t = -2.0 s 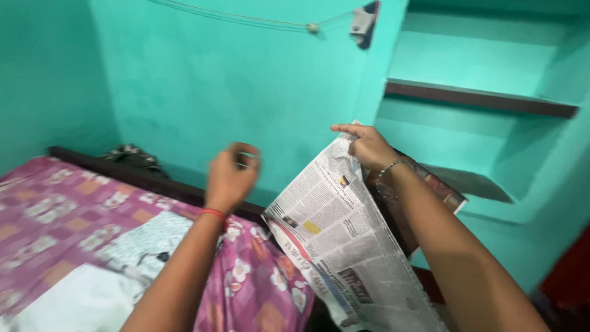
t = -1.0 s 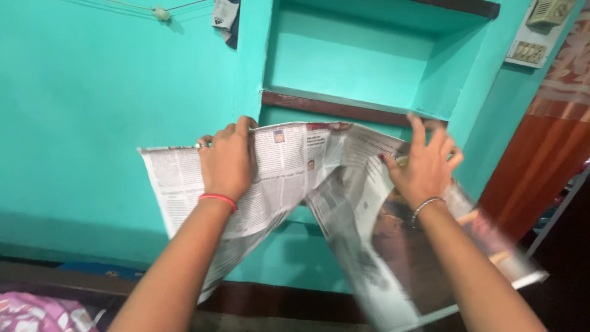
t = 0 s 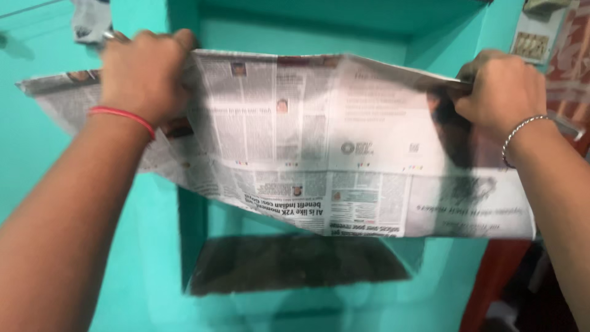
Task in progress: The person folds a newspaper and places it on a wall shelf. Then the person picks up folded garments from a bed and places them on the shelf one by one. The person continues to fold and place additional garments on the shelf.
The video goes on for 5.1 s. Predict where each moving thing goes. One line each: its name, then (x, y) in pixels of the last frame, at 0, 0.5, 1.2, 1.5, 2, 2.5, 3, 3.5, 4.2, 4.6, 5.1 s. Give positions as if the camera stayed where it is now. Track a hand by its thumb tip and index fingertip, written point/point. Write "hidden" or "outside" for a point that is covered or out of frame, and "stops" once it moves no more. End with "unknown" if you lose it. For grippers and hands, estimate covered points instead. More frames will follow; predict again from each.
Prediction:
folded newspaper: (323, 148) (324, 92) (313, 100) (305, 121) (303, 134) (302, 134) (300, 134) (298, 141) (289, 138) (292, 145) (291, 151)
left hand: (172, 84)/(182, 50) (167, 26)/(172, 19) (226, 140)/(234, 126) (225, 155)/(236, 152) (220, 158)/(235, 150) (218, 155)/(232, 148) (204, 159)/(221, 146) (228, 132)/(209, 143) (239, 145)/(224, 142) (280, 132)/(275, 135) (243, 133)/(234, 132)
right hand: (457, 95)/(464, 82) (414, 86)/(447, 23) (412, 140)/(397, 122) (410, 163)/(391, 150) (428, 157)/(411, 143) (441, 163)/(413, 152) (440, 161)/(418, 154) (421, 151)/(424, 155) (289, 143)/(288, 140) (295, 144)/(290, 141) (294, 140)/(290, 138)

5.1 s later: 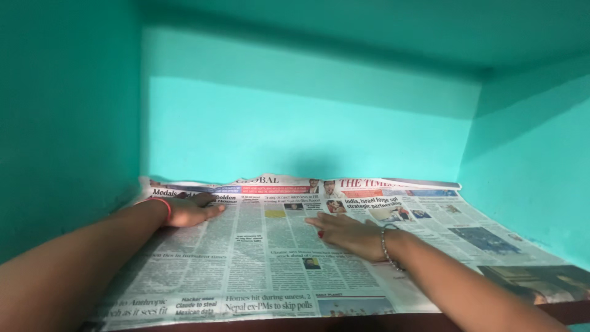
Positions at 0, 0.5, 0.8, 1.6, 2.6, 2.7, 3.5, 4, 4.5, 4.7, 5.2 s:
folded newspaper: (309, 242) (316, 242) (326, 239) (353, 244) (384, 246) (383, 249) (386, 260) (347, 270) (320, 324) outside (312, 327)
left hand: (225, 207)/(214, 197) (257, 215)/(252, 206) (330, 223)/(320, 207) (330, 220)/(313, 207) (333, 219)/(309, 205) (337, 219)/(311, 206) (470, 294)/(409, 264) (177, 295)/(151, 271) (146, 302)/(132, 294) (136, 310)/(125, 304) (128, 315)/(112, 325)
right hand: (317, 234)/(307, 219) (332, 229)/(333, 209) (334, 230)/(331, 212) (410, 218)/(389, 202) (474, 272)/(435, 239) (508, 272)/(469, 238) (520, 256)/(485, 239) (490, 252)/(482, 237) (286, 312)/(293, 270) outside/(206, 315) (424, 326)/(425, 317)

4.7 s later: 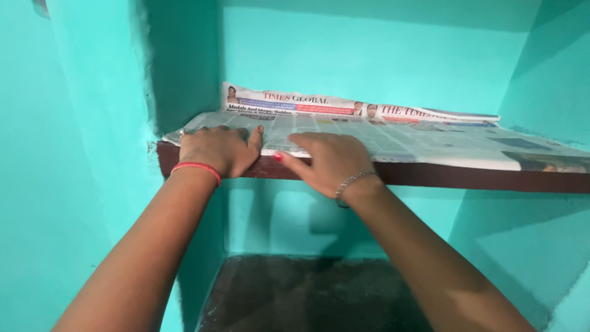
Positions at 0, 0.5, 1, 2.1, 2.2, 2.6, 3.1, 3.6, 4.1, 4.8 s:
folded newspaper: (350, 131) (362, 134) (386, 139) (443, 145) (443, 145) (443, 145) hidden hidden hidden hidden
left hand: (256, 130)/(242, 141) (252, 132)/(236, 151) (245, 138)/(233, 142) (182, 256)/(146, 190) (84, 317)/(35, 232) unknown
right hand: (282, 160)/(294, 142) (441, 160)/(444, 162) (570, 172)/(572, 173) (304, 198)/(309, 150) (230, 233)/(244, 172) unknown

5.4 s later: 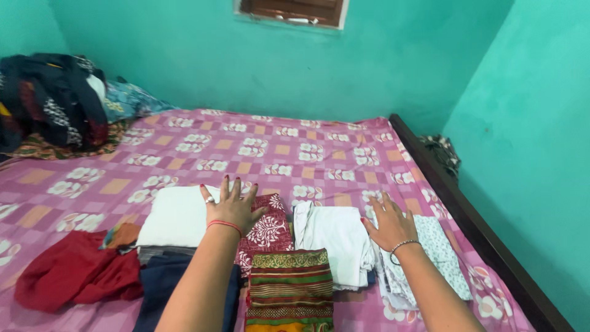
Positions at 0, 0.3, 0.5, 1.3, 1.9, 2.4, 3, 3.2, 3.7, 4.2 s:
folded yellow saree with striped border: (290, 300) (290, 300) (290, 300) (290, 300) (290, 300) (292, 314) outside outside outside outside
left hand: (265, 209)/(255, 184) (273, 212)/(265, 194) (281, 229)/(274, 213) (295, 258)/(283, 248) (273, 302)/(252, 282) outside/(253, 329) outside outside outside/(448, 324) unknown
right hand: (365, 222)/(373, 198) (361, 233)/(371, 214) (345, 249)/(354, 233) (320, 277)/(337, 254) (316, 305)/(330, 275) outside/(332, 324) outside outside outside unknown

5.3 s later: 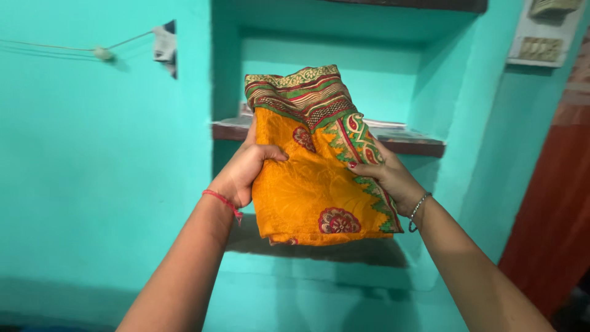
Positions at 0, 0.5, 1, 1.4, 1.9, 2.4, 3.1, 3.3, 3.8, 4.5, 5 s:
folded yellow saree with striped border: (318, 161) (390, 132) (398, 112) (406, 113) (401, 129) (401, 132) (388, 144) (388, 144) (392, 142) (404, 132) (412, 130)
left hand: (282, 158)/(269, 106) (365, 129)/(359, 96) (379, 102)/(378, 79) (384, 103)/(389, 101) (379, 119)/(377, 121) (380, 107)/(373, 107) (384, 121)/(378, 109) (384, 125)/(377, 115) (388, 123)/(380, 117) (402, 128)/(394, 122) (398, 125)/(389, 123)
right hand: (353, 167)/(356, 134) (417, 137)/(414, 116) (423, 112)/(439, 87) (427, 111)/(447, 95) (425, 126)/(418, 123) (414, 109)/(412, 100) (383, 123)/(384, 112) (383, 127)/(386, 117) (385, 123)/(387, 116) (398, 112)/(396, 119) (400, 112)/(396, 113)

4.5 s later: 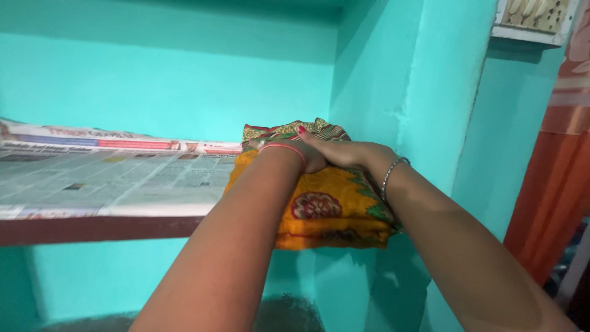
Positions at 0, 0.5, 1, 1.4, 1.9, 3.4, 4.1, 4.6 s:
folded yellow saree with striped border: (315, 184) (326, 198) (315, 201) (315, 201) hidden hidden hidden hidden
left hand: (317, 166)/(305, 149) (303, 168)/(288, 157) (107, 212)/(81, 162) unknown
right hand: (301, 136)/(308, 142) (292, 147)/(296, 139) (105, 175)/(161, 132) unknown

